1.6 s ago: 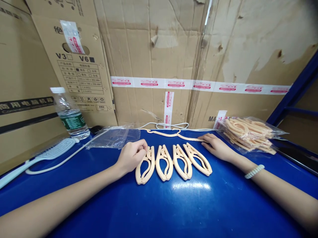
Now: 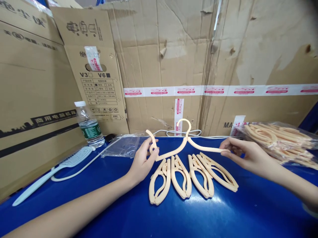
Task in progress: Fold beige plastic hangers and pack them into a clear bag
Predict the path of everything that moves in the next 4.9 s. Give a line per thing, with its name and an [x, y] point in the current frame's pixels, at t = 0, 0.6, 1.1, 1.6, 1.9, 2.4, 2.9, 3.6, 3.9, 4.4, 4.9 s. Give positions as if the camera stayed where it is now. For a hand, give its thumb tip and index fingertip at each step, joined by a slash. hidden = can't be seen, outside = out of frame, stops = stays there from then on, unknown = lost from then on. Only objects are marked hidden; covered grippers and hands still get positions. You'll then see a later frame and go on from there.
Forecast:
beige folding plastic hanger: [186, 141] [184, 140] [183, 140] [183, 138] [188, 144] [193, 176] [187, 177] [188, 182] [189, 186] [236, 159] [238, 166]
beige folding plastic hanger: [160, 182] [160, 182] [160, 182] [160, 182] [160, 182] [160, 182] [160, 182] [160, 182] [160, 182] [160, 182] [165, 171]
left hand: [158, 148]/[157, 138] [163, 158]/[166, 149] [162, 156]/[167, 148] [162, 156]/[166, 149] [165, 151]/[165, 150] [176, 160]/[170, 158] [181, 167]/[177, 162] [181, 169]/[178, 165] [184, 174]/[183, 169] [180, 172]/[183, 170] [194, 218]/[194, 181]
right hand: [220, 152]/[223, 153] [221, 151]/[219, 148] [230, 149]/[221, 146] [217, 150]/[214, 142] [222, 144]/[217, 140] [220, 150]/[218, 143] [204, 185]/[192, 174] [206, 199]/[192, 180] [208, 204]/[192, 189] [229, 156]/[223, 155] [238, 194]/[215, 156]

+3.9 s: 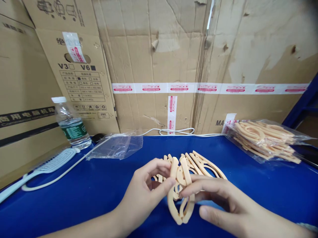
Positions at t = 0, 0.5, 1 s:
beige folding plastic hanger: [181, 190] [228, 158] [230, 164]
beige folding plastic hanger: [150, 187] [150, 187] [154, 174]
left hand: [176, 176]/[175, 171] [172, 174]/[175, 171] [186, 222]/[187, 182]
right hand: [201, 210]/[184, 194] [222, 155]/[215, 154] [230, 194]/[208, 155]

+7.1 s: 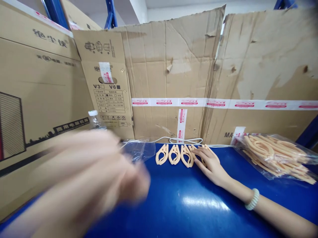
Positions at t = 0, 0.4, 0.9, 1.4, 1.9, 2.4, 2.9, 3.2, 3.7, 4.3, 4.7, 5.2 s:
beige folding plastic hanger: [212, 153] [212, 153] [212, 153] [212, 153] [212, 153] [212, 153] [212, 153] [212, 153] [212, 153] [212, 153] [212, 156] [238, 174]
beige folding plastic hanger: [162, 155] [162, 155] [161, 150] [243, 174] [216, 237] [205, 206] [212, 233] outside [206, 193] [211, 188] stops
clear plastic bag: [138, 149] [137, 154] [160, 139] [194, 196] [191, 192] [192, 194] [195, 196] [193, 199] [193, 197] [200, 206] [210, 215] [210, 215]
right hand: [195, 160]/[191, 153] [177, 145]/[169, 146] [169, 146]/[166, 147] [269, 182]/[256, 171] outside [232, 235]/[230, 237] outside outside [199, 221]/[198, 212] [218, 208]/[221, 212] [218, 150]/[205, 148] [261, 181]/[251, 177]

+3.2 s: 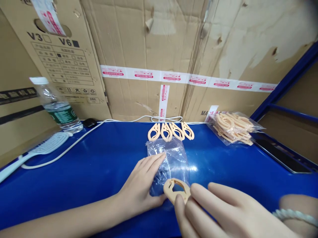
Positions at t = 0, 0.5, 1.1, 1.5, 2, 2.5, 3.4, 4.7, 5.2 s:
beige folding plastic hanger: [187, 131] [187, 131] [187, 131] [188, 131] [207, 143] [200, 200] [165, 153] stops
beige folding plastic hanger: [178, 192] [179, 159] [184, 155] stops
beige folding plastic hanger: [177, 132] [177, 132] [177, 132] [177, 132] [177, 132] [177, 132] [177, 132] [202, 137] [200, 188]
clear plastic bag: [168, 165] [167, 163] [173, 169] [180, 174] [180, 175] [181, 172] [175, 168] [181, 174] [177, 174]
left hand: [165, 188]/[167, 156] [162, 194]/[175, 164] [162, 195]/[178, 174] [159, 185]/[175, 180] [155, 188]/[177, 177] [156, 191]/[179, 177] [155, 191]/[177, 175] [158, 189]/[176, 178] [158, 184]/[174, 171]
right hand: [183, 203]/[182, 212] [171, 180]/[171, 174] [187, 169]/[189, 171] [193, 126]/[183, 125] [221, 146]/[214, 144] outside/[214, 217] [173, 187]/[165, 172] [219, 139]/[211, 136] [221, 219]/[201, 210]

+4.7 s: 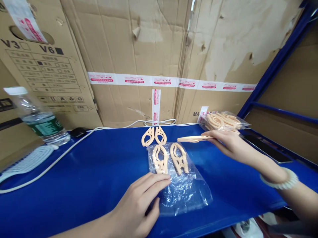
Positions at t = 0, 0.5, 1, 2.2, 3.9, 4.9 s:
beige folding plastic hanger: [160, 136] [160, 136] [160, 136] [161, 136] [174, 177] [160, 160]
beige folding plastic hanger: [195, 138] [197, 191] [178, 168] [176, 155] stops
clear plastic bag: [177, 178] [175, 178] [171, 172] [179, 178] [174, 169] [174, 173]
left hand: [155, 197]/[173, 183] [154, 192]/[170, 176] [157, 196]/[175, 181] [160, 195]/[176, 187] [157, 189]/[172, 176] [150, 192]/[167, 183]
right hand: [210, 139]/[203, 137] [218, 221]/[199, 213] [184, 204]/[176, 190] [169, 130]/[158, 129] [186, 205]/[182, 206] [154, 128]/[151, 132]

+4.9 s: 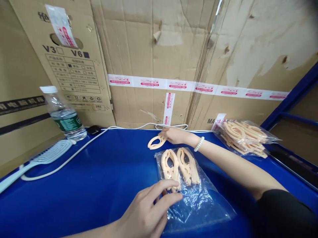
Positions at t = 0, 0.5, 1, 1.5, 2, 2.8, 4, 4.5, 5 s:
beige folding plastic hanger: [158, 141] [196, 145] [208, 200] [188, 166] [188, 166] [194, 225] [189, 219] [189, 222] [187, 216]
beige folding plastic hanger: [170, 169] [170, 169] [170, 169] [170, 169] [170, 169] [164, 219] [162, 219] [163, 220] [158, 216]
clear plastic bag: [189, 188] [192, 187] [191, 185] [194, 188] [192, 188] outside [179, 237] outside outside
left hand: [160, 204]/[181, 198] [162, 201]/[182, 194] [166, 197]/[184, 189] [170, 214]/[183, 206] [166, 218]/[172, 209] outside outside outside outside
right hand: [166, 133]/[163, 136] [212, 149]/[204, 146] [225, 225]/outside [242, 208]/[219, 196] [230, 206]/[221, 205] outside outside outside outside

